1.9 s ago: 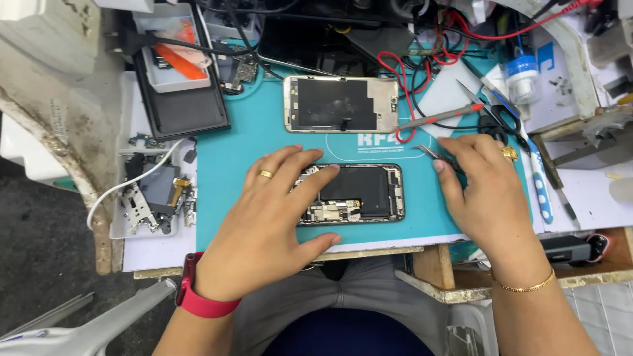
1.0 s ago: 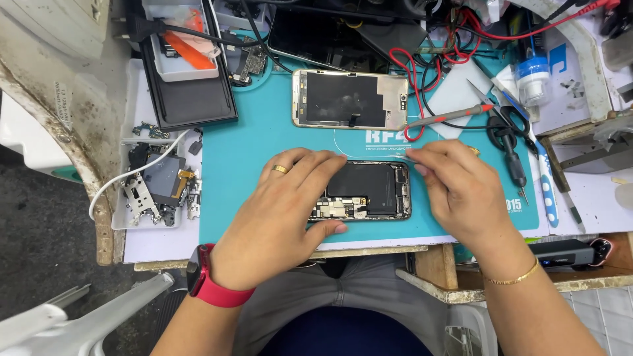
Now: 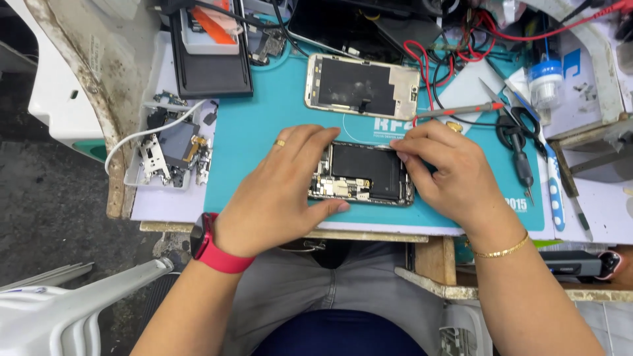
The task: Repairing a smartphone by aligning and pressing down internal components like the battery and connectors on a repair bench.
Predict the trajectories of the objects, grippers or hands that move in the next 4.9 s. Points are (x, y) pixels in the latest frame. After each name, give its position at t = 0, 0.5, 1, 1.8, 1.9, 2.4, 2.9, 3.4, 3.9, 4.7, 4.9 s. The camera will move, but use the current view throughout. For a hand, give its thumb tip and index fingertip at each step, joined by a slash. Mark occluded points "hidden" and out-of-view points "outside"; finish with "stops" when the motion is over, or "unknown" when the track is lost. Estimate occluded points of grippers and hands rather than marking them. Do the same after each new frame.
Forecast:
curved metal tweezers: (392, 148) (388, 146) (385, 146) (389, 145) (390, 145) (387, 145) (385, 145) (390, 142) (406, 132) (399, 152) (395, 154)
left hand: (349, 209)/(337, 130) (349, 205)/(335, 134) (348, 209)/(336, 134) (349, 199)/(338, 135) (350, 199)/(339, 134) (349, 201)/(339, 136) (351, 201)/(340, 136) (351, 201)/(339, 135) (350, 219)/(345, 150) stops
right hand: (406, 150)/(393, 146) (400, 148)/(389, 145) (395, 147)/(385, 145) (404, 149)/(391, 143) (403, 148)/(391, 143) (400, 149)/(390, 145) (399, 148)/(387, 143) (406, 146)/(391, 138) (412, 137)/(406, 134) (404, 159)/(395, 149) (403, 159)/(396, 157)

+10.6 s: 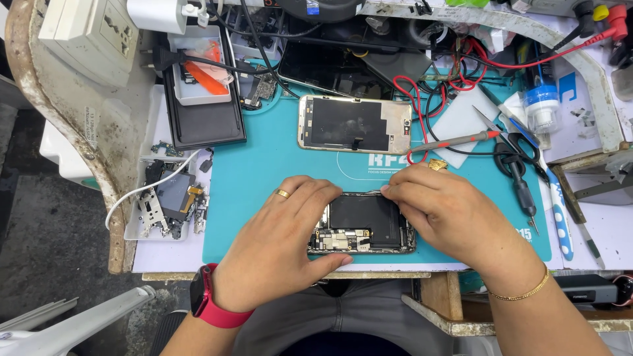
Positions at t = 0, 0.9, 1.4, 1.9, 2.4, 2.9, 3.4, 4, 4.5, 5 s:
curved metal tweezers: (382, 193) (387, 195) (374, 210) (428, 158) (451, 146) (436, 152) (397, 191) (384, 191) stops
left hand: (352, 262)/(338, 194) (351, 264)/(338, 195) (343, 229)/(339, 202) outside outside (454, 334)/(446, 323) (348, 263)/(334, 191) stops
right hand: (398, 197)/(387, 195) (393, 196)/(386, 196) (397, 210)/(385, 209) (433, 162)/(429, 154) (452, 145)/(452, 138) (431, 154)/(428, 137) (402, 199)/(394, 191) (397, 197)/(384, 194) stops

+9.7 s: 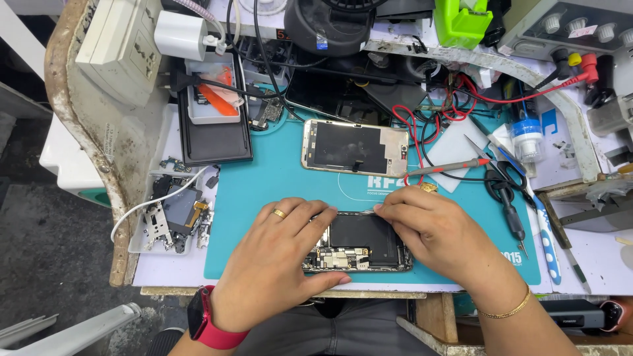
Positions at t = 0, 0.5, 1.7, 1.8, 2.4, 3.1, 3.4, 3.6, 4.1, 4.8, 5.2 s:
left hand: (352, 282)/(332, 215) (350, 281)/(333, 214) (352, 282)/(332, 213) (352, 282)/(332, 213) (351, 281)/(332, 213) (352, 282)/(333, 213) (351, 280)/(332, 213) (351, 281)/(334, 213) (351, 282)/(333, 213) (352, 282)/(332, 213) (349, 286)/(320, 188)

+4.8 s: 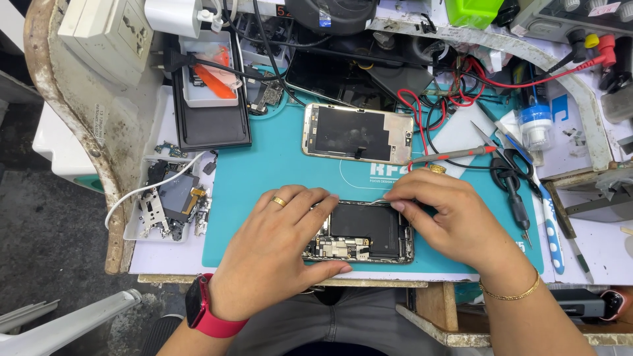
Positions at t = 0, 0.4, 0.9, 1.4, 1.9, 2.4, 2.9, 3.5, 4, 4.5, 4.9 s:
left hand: (353, 271)/(334, 201) (350, 275)/(322, 174) (348, 273)/(324, 178) stops

